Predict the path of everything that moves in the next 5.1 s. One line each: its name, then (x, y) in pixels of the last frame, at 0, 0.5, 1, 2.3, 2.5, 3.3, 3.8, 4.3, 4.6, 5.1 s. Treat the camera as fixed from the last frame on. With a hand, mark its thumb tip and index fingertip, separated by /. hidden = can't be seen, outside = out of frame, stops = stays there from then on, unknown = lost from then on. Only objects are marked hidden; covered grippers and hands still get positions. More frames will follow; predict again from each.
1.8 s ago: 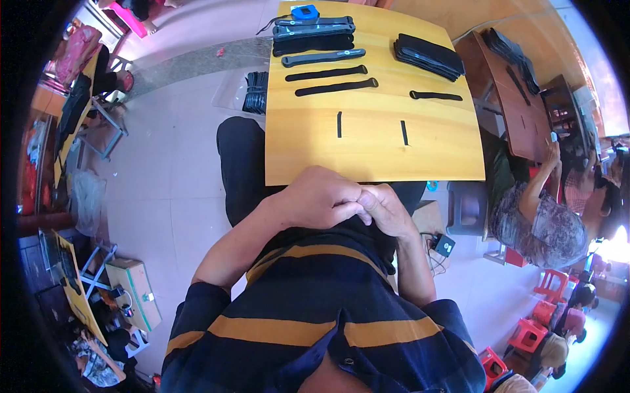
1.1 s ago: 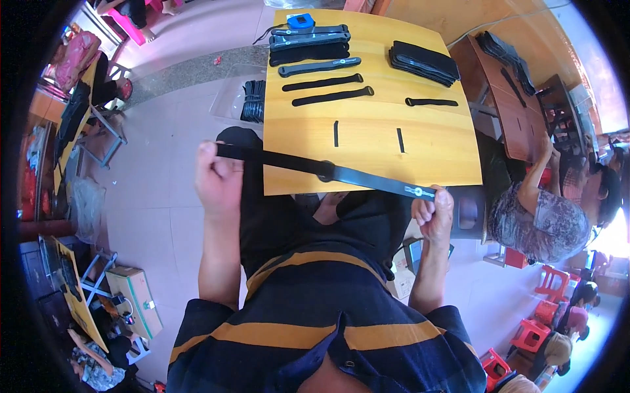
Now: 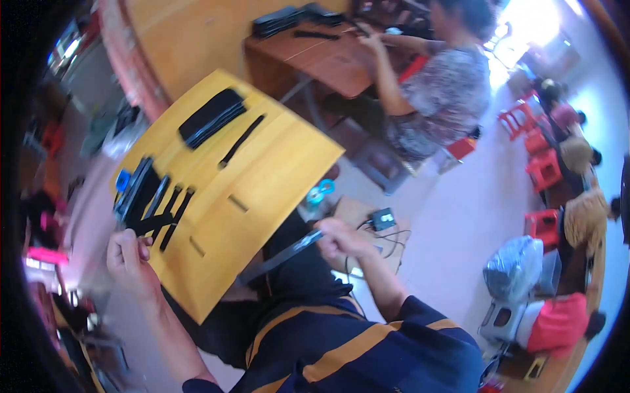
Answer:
black hook-and-loop strap: (151, 225) (286, 112) (270, 143) (271, 149) stops
gray-black strap with logo: (282, 256) (292, 270) (282, 268) (266, 254) (258, 258) (266, 260) (264, 266) (262, 268) (250, 276) (251, 273)
left hand: (125, 228)/(134, 242) (253, 120)/(258, 131) (243, 158)/(244, 172) (279, 263)/(271, 246) (272, 266)/(267, 250) (260, 269)/(259, 265) (260, 277)/(258, 273) (255, 277)/(256, 278) (244, 280)/(245, 280) (247, 275)/(245, 277)
right hand: (321, 224)/(328, 240) (331, 238)/(338, 256) (318, 235)/(328, 253) (298, 222)/(306, 245) (292, 228)/(284, 239) (268, 274)/(263, 254) (267, 280)/(259, 261) (263, 282)/(256, 264) (253, 288)/(246, 268) (255, 285)/(250, 269)

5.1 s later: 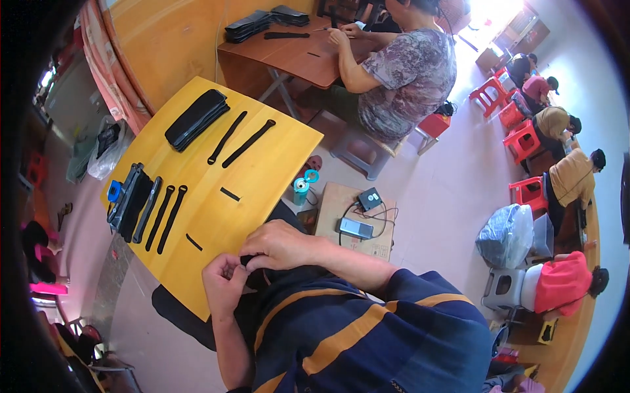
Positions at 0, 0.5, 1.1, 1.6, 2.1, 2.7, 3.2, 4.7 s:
right hand: (252, 270)/(245, 256) (252, 269)/(244, 258) (247, 274)/(238, 262) (251, 264)/(239, 253) (251, 268)/(238, 256) (251, 267)/(239, 256) (250, 265)/(237, 255) (245, 260)/(248, 254)

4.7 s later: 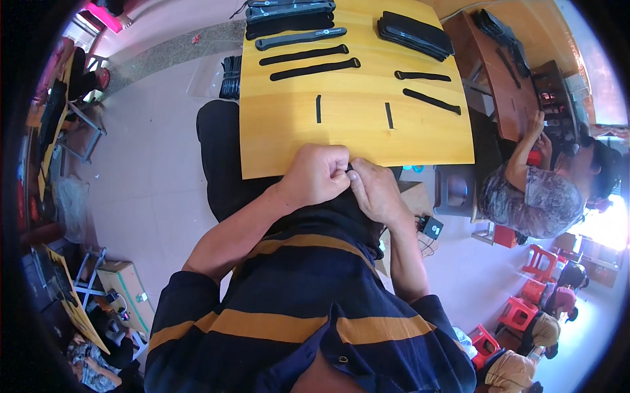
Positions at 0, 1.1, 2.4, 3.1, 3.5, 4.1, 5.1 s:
gray-black strap with logo: (349, 168) (353, 159) (339, 195) (360, 204) (467, 164) (419, 74) (367, 36)
gray-black strap with logo: hidden hidden hidden hidden (324, 121) (167, 141) (178, 165)
left hand: (341, 174)/(332, 177) (344, 172)/(339, 166) (350, 163)/(353, 169) (388, 178)/(359, 182) (228, 95)/(231, 134) (132, 141)/(151, 164) (158, 162)/(170, 181)
right hand: (350, 176)/(354, 173) (352, 165)/(356, 170) (354, 149)/(342, 163) (383, 159)/(372, 171) (500, 180)/(487, 184) (468, 103)/(455, 99) (386, 58)/(385, 54)

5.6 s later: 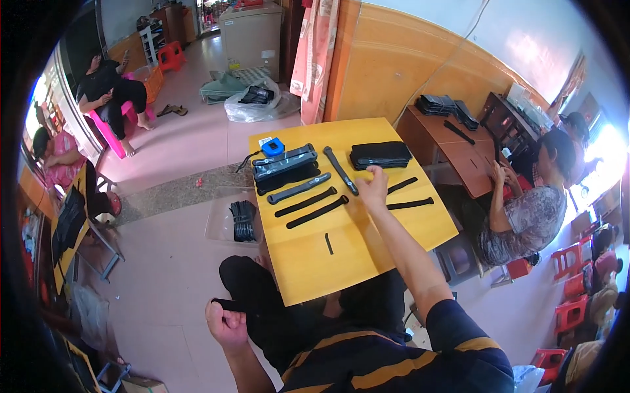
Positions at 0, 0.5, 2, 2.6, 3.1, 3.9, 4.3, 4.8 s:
gray-black strap with logo: (230, 306) (234, 301) (335, 289) (360, 261) (357, 252) (348, 230) stops
left hand: (210, 301)/(224, 318) (218, 299)/(228, 315) (345, 296)/(329, 309) (312, 281)/(312, 279) (311, 263)/(312, 268) (312, 235)/(309, 239) stops
right hand: (359, 180)/(369, 169) (352, 167)/(373, 142) (330, 296)/(326, 279) (368, 254)/(367, 247) (379, 239)/(376, 238) (380, 218)/(379, 217) stops

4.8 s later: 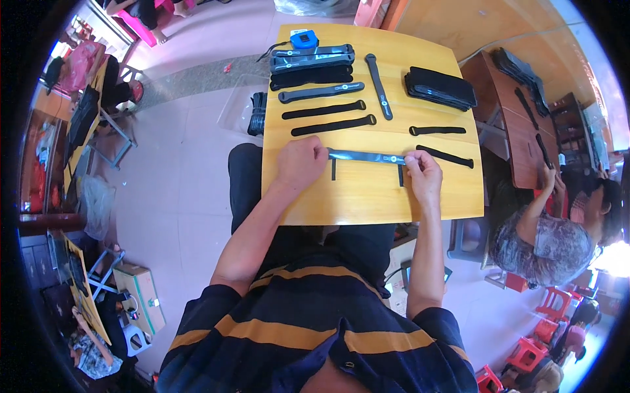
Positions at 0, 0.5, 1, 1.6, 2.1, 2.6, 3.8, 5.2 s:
left hand: (324, 149)/(317, 153) (322, 150)/(317, 153) (321, 150)/(317, 154) (323, 150)/(316, 153) (343, 135)/(342, 135) (350, 134)/(352, 130) (366, 126)/(371, 119) (334, 130)/(344, 121)
right hand: (406, 157)/(406, 156) (404, 156)/(405, 156) (403, 155)/(406, 157) (404, 156)/(410, 156) (383, 139)/(388, 127) (371, 133)/(373, 113) (393, 134)/(401, 113) (410, 141)/(415, 117)

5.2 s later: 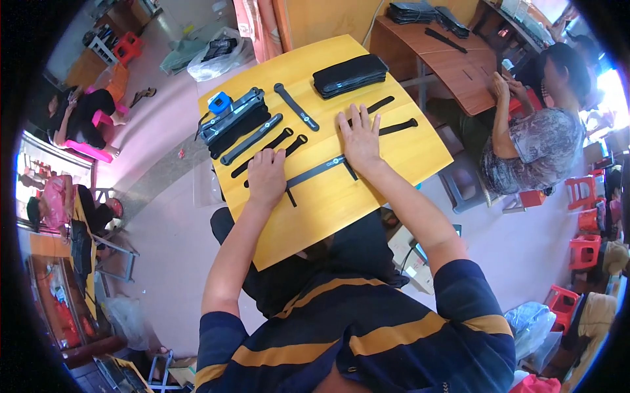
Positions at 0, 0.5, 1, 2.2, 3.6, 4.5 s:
black hook-and-loop strap: (392, 129) (392, 129) (378, 133) (367, 190) (322, 216) (321, 179)
left hand: (279, 164)/(283, 153) (244, 187)/(243, 177) (263, 210)/(260, 201) (357, 241)/(361, 226) (293, 223)/(297, 220) (280, 197)/(281, 204)
right hand: (350, 136)/(343, 113) (372, 130)/(368, 111) (388, 135)/(386, 129) (372, 174)/(373, 173) (320, 215)/(325, 212) (358, 159)/(358, 163)

